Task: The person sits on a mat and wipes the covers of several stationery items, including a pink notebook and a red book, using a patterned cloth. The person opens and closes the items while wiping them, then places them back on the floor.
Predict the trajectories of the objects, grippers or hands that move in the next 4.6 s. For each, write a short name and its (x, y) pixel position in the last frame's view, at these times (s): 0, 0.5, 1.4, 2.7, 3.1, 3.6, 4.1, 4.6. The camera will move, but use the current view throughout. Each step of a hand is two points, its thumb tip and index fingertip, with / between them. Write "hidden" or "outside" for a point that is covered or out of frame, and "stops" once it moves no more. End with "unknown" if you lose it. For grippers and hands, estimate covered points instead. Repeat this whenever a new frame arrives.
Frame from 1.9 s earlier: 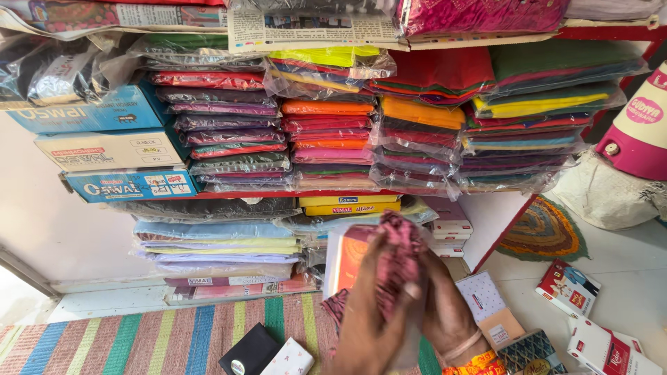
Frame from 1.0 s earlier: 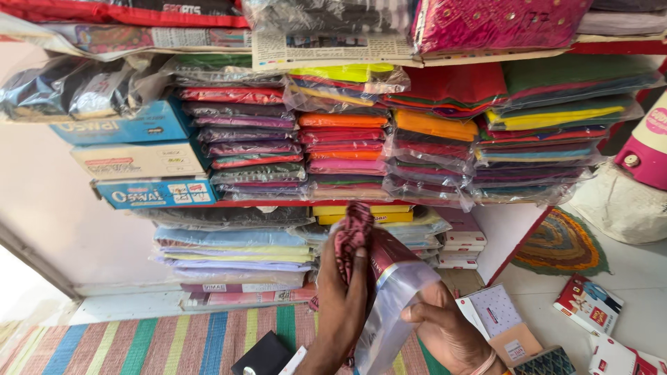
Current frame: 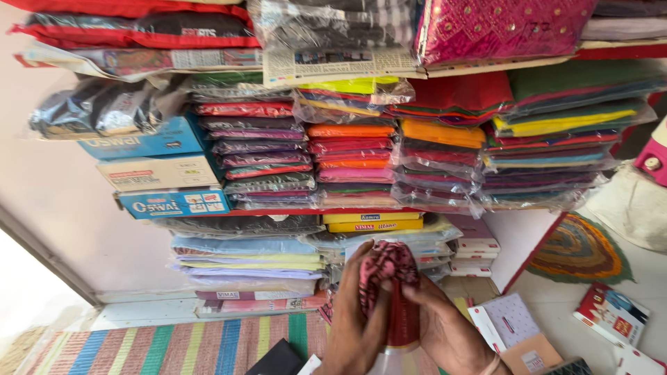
maroon patterned cloth: (386, 269) (389, 257) (335, 291) (370, 358) (355, 333) (359, 326) (370, 327) (340, 304)
clear plastic box with red label: (401, 318) (407, 305) (389, 316) (398, 280) (393, 279) (410, 278) (424, 255) (408, 249)
left hand: (385, 285)/(371, 249) (385, 270)/(370, 238) (309, 243)/(320, 235) (339, 278)/(349, 279) (345, 267)/(348, 270) (354, 268)/(355, 258) (356, 271)/(353, 259) (347, 264)/(324, 248)
right hand: (414, 291)/(396, 269) (402, 287)/(394, 275) (412, 293)/(401, 279) (387, 302)/(392, 273) (392, 293)/(434, 253) (439, 276)/(462, 255) (425, 293)/(420, 285) (421, 308)/(445, 264)

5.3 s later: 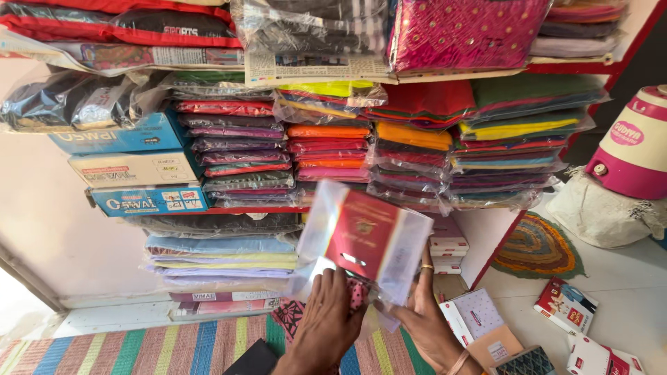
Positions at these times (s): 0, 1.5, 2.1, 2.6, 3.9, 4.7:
maroon patterned cloth: (323, 304) (309, 311) (395, 338) (339, 256) (283, 313) outside
clear plastic box with red label: (364, 240) (348, 284) (394, 260) (384, 290) (390, 313) (368, 292)
left hand: (360, 301)/(344, 271) (365, 303)/(360, 291) (404, 343)/(406, 328) (347, 267)/(352, 242) (228, 267)/(252, 268) (294, 336)/(278, 339)
right hand: (384, 307)/(425, 243) (407, 271)/(390, 257) (461, 250)/(435, 239) (395, 275)/(402, 255) (424, 287)/(414, 282) (391, 287)/(394, 275)

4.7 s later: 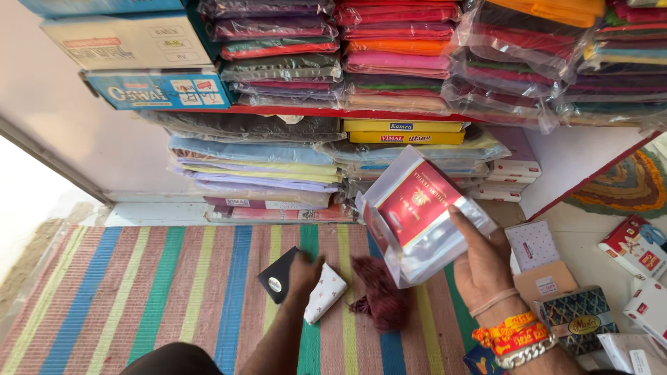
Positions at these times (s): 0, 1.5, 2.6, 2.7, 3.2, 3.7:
clear plastic box with red label: (422, 216) (481, 173) (523, 159) (521, 157) (493, 163) (436, 171)
folded white printed handkerchief: (325, 293) (346, 177) (442, 185) (435, 192) (428, 214) (406, 184)
left hand: (330, 247)/(312, 247) (329, 166)/(327, 148) (414, 208)/(409, 186) (417, 217)/(411, 201) (412, 219)/(412, 200) (385, 188)/(388, 168)
right hand: (455, 213)/(458, 199) (508, 199)/(524, 183) (608, 190)/(572, 171) (609, 185)/(570, 163) (601, 177)/(554, 157) (521, 189)/(486, 168)

